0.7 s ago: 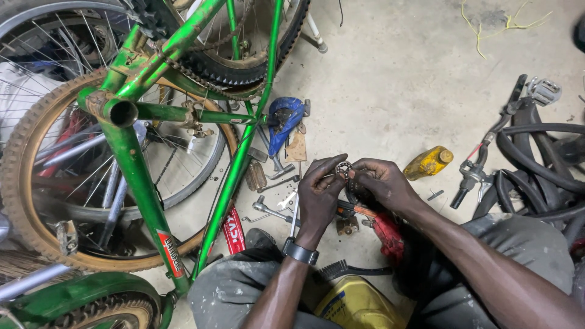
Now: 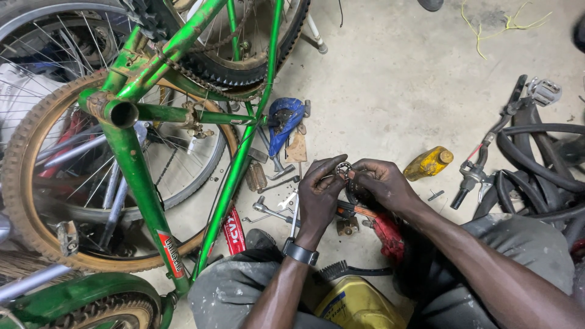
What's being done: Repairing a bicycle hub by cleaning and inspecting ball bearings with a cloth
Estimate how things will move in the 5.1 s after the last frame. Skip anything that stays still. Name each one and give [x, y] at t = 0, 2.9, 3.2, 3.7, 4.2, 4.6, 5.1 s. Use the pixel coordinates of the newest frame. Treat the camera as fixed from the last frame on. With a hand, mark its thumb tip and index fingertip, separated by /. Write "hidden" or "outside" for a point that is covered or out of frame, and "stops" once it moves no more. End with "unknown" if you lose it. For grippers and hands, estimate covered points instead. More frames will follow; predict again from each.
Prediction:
silver metal bearing cup with ball bearings: [344, 170] hidden hidden [295, 153] [291, 153] [293, 156] [293, 158]

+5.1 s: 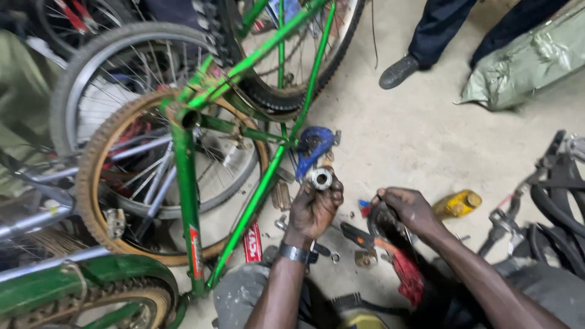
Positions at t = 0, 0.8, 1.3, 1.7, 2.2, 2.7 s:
silver metal bearing cup with ball bearings: [321, 179] [304, 171] [357, 194] [327, 194] [323, 184] [354, 195]
left hand: [308, 182]/[328, 169] [305, 180]/[305, 162] [366, 204]/[350, 186] [335, 203]/[322, 186] [329, 196]/[317, 177] [355, 206]/[353, 188]
right hand: [381, 191]/[377, 204] [396, 192]/[394, 191] [401, 201]/[392, 192] [373, 205]/[366, 199] [370, 238]/[367, 240] [435, 210]/[428, 212]

